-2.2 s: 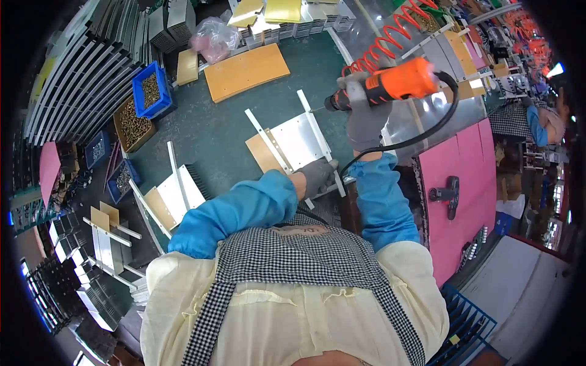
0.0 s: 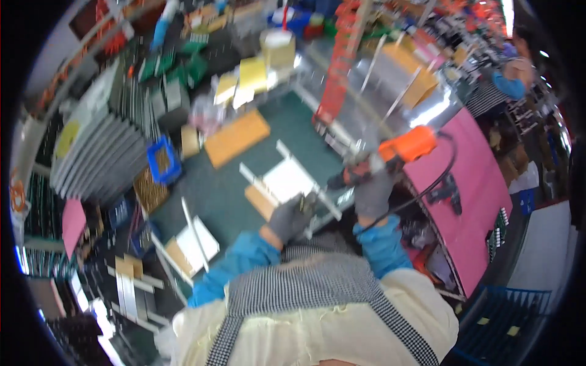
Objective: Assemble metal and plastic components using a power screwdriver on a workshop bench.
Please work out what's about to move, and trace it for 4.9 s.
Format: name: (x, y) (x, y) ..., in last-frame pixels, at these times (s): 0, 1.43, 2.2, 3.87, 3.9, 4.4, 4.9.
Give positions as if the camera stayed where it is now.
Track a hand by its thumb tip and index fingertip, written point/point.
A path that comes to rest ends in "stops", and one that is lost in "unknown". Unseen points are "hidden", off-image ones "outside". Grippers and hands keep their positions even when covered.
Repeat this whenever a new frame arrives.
orange power screwdriver: (389, 156) (338, 135) (343, 128) (293, 99) (295, 99) (303, 100) (334, 116)
left hand: (306, 203)/(313, 199) (323, 203)/(330, 199) (310, 191)/(310, 187) (307, 179)/(284, 150) (309, 179)/(286, 151) (281, 188)/(281, 181) (277, 192)/(283, 185)
right hand: (372, 157)/(367, 156) (312, 155)/(316, 150) (317, 146)/(318, 134) (277, 123)/(277, 106) (277, 121)/(279, 109) (283, 123)/(286, 119) (305, 140)/(302, 128)

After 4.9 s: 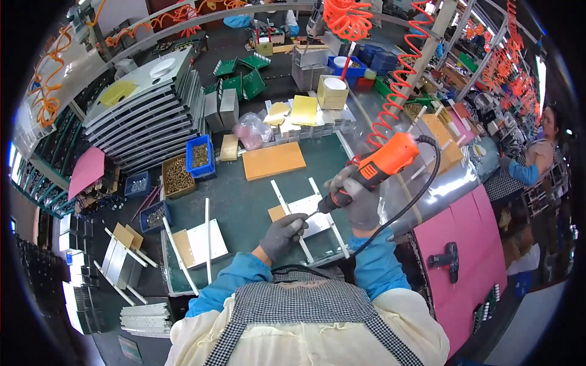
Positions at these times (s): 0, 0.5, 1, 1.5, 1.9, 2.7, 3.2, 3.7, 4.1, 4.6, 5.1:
orange power screwdriver: (375, 168) (383, 181) (392, 194) (412, 187) (395, 180) (360, 160) (336, 162) (304, 160) (312, 162) (307, 161) (296, 164)
white mounting rail: (289, 215) (289, 215) (289, 215) (289, 215) (293, 220) (299, 227) (298, 228) (299, 229) (292, 230) (289, 231) (279, 235)
tan insulating sheet: (277, 214) (277, 214) (277, 214) (277, 214) (277, 214) (277, 214) (277, 214) (277, 214) (279, 226) (278, 227) (271, 231)
left hand: (300, 221)/(307, 216) (298, 226)/(303, 224) (306, 229)/(311, 223) (291, 233)/(294, 232) (300, 246)/(308, 256) (305, 236)/(315, 240) (306, 239)/(315, 240) (305, 239)/(313, 242) (299, 240)/(305, 242) (284, 242)/(289, 244) (270, 248)/(272, 250)
right hand: (347, 181)/(346, 171) (360, 185)/(358, 182) (381, 189)/(375, 186) (405, 178)/(397, 177) (384, 174)/(377, 171) (338, 161)/(336, 158) (311, 167)/(311, 164) (282, 188)/(284, 160) (285, 177)/(292, 172) (280, 183)/(290, 160) (272, 188)/(276, 172)

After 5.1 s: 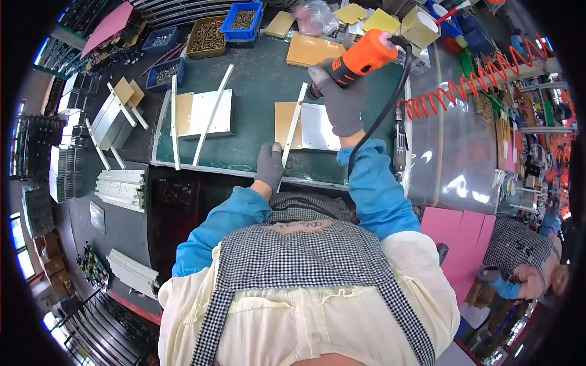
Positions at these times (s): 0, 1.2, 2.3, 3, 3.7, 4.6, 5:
orange power screwdriver: (355, 62) (386, 80) (405, 119) (394, 121) (388, 117) (349, 106) (338, 104)
left hand: (275, 145)/(277, 148) (275, 168)/(278, 166) (269, 149)/(281, 151) (281, 149)/(292, 154) (300, 159)/(299, 158) (298, 157)/(298, 159) (280, 142)/(285, 146)
right hand: (312, 74)/(325, 60) (353, 80)/(373, 60) (381, 119)/(394, 84) (373, 120)/(380, 92) (354, 119)/(376, 89) (310, 137)/(315, 100) (296, 137)/(307, 89)

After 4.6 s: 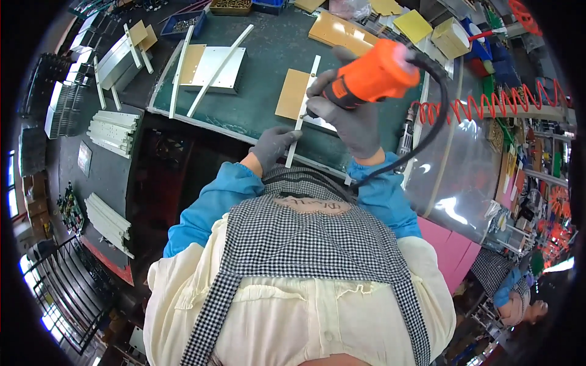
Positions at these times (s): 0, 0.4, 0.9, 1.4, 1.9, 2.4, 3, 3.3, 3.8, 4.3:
orange power screwdriver: (364, 80) (353, 76) (375, 66) (359, 60) (338, 65) (345, 68) (385, 72) (398, 61) (374, 32) (362, 18)
left hand: (298, 130)/(298, 133) (283, 112)/(287, 117) (288, 114)/(290, 120) (287, 115)/(289, 120) (280, 110)/(284, 116) (289, 99)/(284, 104) (289, 94)/(281, 101) (296, 87)/(285, 93) (292, 88)/(285, 94) (274, 81)/(281, 86)
right hand: (316, 101)/(329, 66) (300, 99)/(324, 55) (328, 77)/(347, 57) (303, 89)/(317, 59) (294, 96)/(303, 80) (297, 93)/(311, 65) (316, 84)/(340, 39) (351, 46)/(391, 36) (330, 32)/(354, 21) (322, 28)/(340, 19)

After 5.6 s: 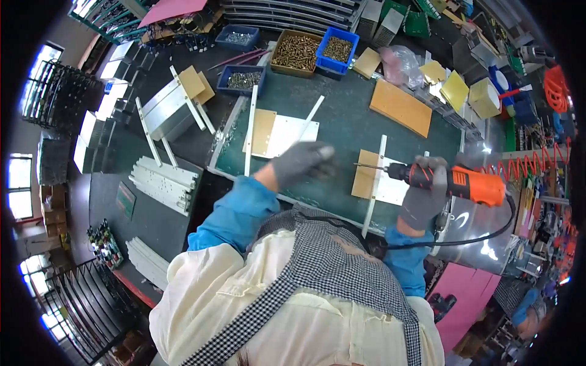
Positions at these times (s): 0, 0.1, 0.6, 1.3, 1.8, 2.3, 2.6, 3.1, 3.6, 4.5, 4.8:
orange power screwdriver: (453, 181) (452, 187) (450, 228) (435, 210) (427, 194) (410, 176) (404, 178) (323, 97) (309, 70) (264, 70) (279, 60)
white mounting rail: (251, 130) (251, 130) (251, 130) (251, 130) (251, 130) (248, 142) (261, 148) (267, 147) (264, 147) (262, 148) (259, 149)
tan insulating sheet: (262, 132) (262, 132) (262, 132) (262, 132) (262, 132) (258, 133) (256, 136) (253, 134) stops
left hand: (326, 141)/(331, 148) (307, 109)/(309, 106) (295, 56)/(292, 52) (244, 60)/(253, 53) (229, 117)/(233, 123) (249, 155)/(258, 167) (262, 163)/(273, 169) (267, 164)/(275, 167) (265, 166)/(274, 168) (263, 162)/(262, 158) (261, 163)/(250, 145)
right hand: (439, 169)/(435, 161) (438, 174)/(435, 166) (433, 208)/(438, 202) (417, 195)/(434, 182) (408, 181)/(425, 161) (392, 169)/(407, 145) (379, 167)/(403, 143) (289, 92)/(296, 83) (268, 80)/(297, 53) (239, 97)/(253, 66) (243, 89)/(261, 70)

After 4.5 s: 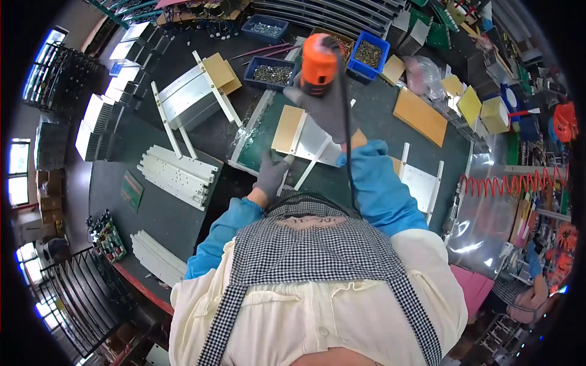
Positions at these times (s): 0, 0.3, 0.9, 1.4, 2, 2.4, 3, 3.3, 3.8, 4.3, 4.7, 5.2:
orange power screwdriver: (318, 69) (335, 61) (305, 55) (306, 55) (300, 60) (294, 41) (337, 66) (328, 87) (302, 101) (314, 105) (325, 106) (310, 106)
white mounting rail: (295, 145) (293, 146) (269, 147) (270, 148) (273, 144) (270, 147) (269, 143) (257, 160) (257, 160) (257, 160) (257, 160) (263, 149)
tan insulating sheet: (287, 129) (286, 128) (267, 127) (266, 127) (269, 126) (269, 128) (268, 129) stops
left hand: (292, 158)/(288, 153) (291, 159)/(279, 140) (266, 155)/(261, 137) (271, 155)/(275, 148) (272, 156)/(277, 148) (275, 157)/(280, 150) (277, 158)/(281, 152) (261, 168)/(262, 159) (256, 167)/(261, 163) (254, 158)/(263, 159) (256, 155)/(262, 153) (279, 165)/(281, 156)
right hand: (289, 92)/(306, 62) (295, 85)/(313, 67) (274, 79)/(285, 72) (271, 80)/(287, 65) (266, 89)/(284, 61) (265, 76)/(281, 55) (294, 87)/(314, 55) (291, 102)/(306, 67) (269, 120)/(282, 85) (282, 120)/(295, 84) (289, 115)/(309, 78) (269, 134)/(284, 90)

